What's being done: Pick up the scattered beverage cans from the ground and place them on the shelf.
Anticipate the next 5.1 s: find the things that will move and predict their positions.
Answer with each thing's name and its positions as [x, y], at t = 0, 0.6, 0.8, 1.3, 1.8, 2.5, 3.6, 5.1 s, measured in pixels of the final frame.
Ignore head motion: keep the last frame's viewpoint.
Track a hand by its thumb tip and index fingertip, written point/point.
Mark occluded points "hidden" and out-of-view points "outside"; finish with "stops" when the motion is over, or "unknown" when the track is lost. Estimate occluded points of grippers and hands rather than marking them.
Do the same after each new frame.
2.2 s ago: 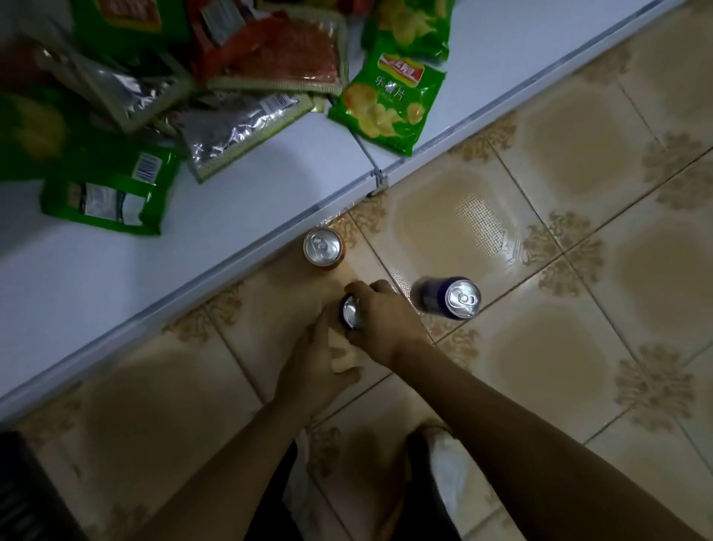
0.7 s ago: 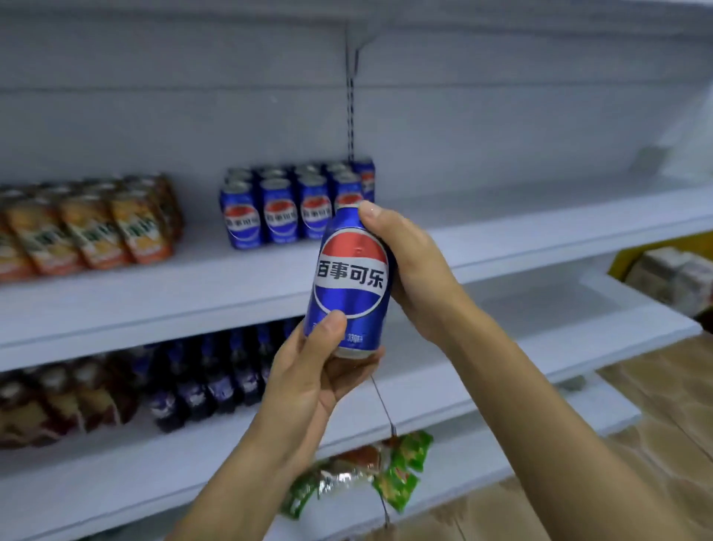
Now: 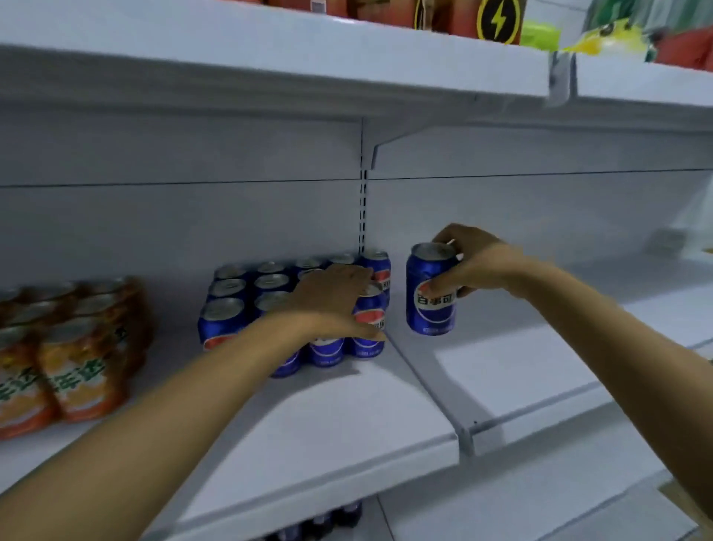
blue Pepsi can: [431, 290] [390, 291] [391, 291] [388, 275] stops
blue Pepsi can: outside outside outside outside outside outside outside [500, 361]
left hand: [384, 333]/[372, 269] [379, 327]/[372, 266] [378, 327]/[371, 268] [522, 401]/[507, 334] outside outside outside [496, 390]/[491, 347]
right hand: [424, 293]/[430, 255] [391, 299]/[389, 266] [391, 300]/[392, 263] [547, 406]/[540, 325] outside outside outside [515, 352]/[487, 256]

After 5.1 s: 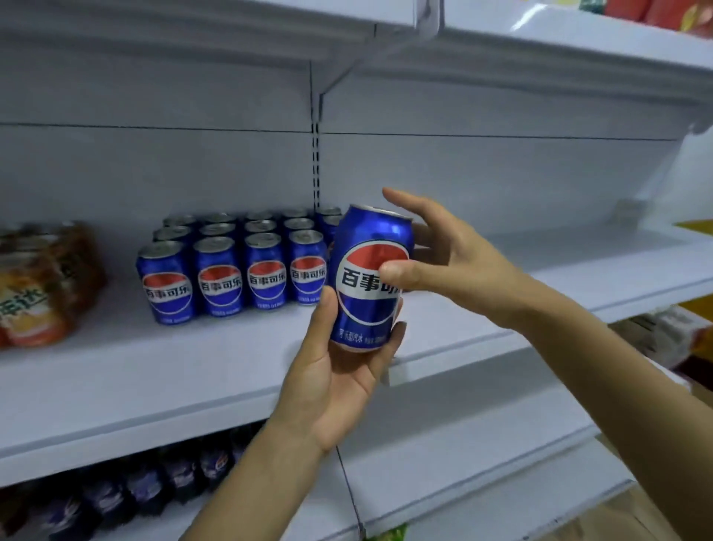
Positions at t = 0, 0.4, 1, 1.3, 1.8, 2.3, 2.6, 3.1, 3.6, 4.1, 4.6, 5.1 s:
blue Pepsi can: [369, 279] [364, 259] [352, 259] [353, 260] [353, 260] hidden hidden hidden hidden hidden hidden hidden
left hand: [343, 294]/[377, 274] [376, 289]/[332, 218] [344, 275]/[324, 218] [348, 277]/[322, 218] [229, 439]/[162, 380] outside outside outside outside outside unknown
right hand: [374, 267]/[379, 191] [354, 264]/[356, 228] [345, 271]/[349, 234] [352, 265]/[364, 221] [266, 449]/[242, 369] outside outside outside outside outside outside unknown

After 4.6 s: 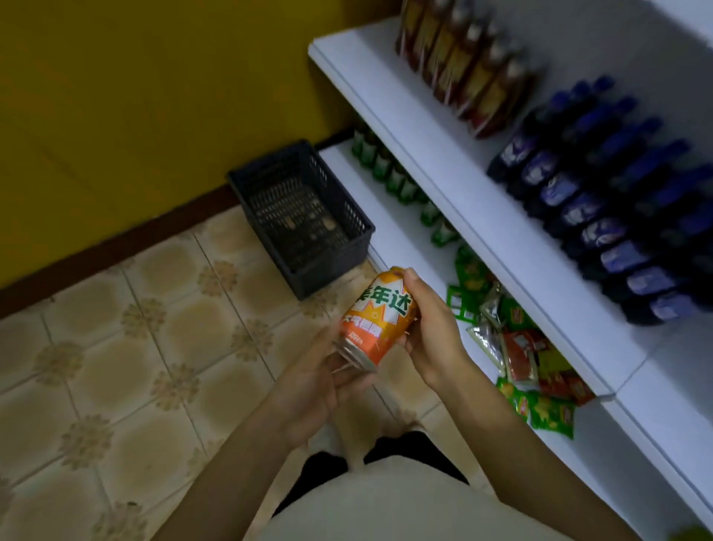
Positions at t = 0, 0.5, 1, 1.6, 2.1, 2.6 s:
orange Mirinda can: [377, 318] [356, 116] outside outside outside outside
left hand: [337, 320]/[364, 328] [324, 116]/[336, 138] outside outside outside outside
right hand: [403, 275]/[387, 277] [391, 72]/[380, 101] outside outside outside outside

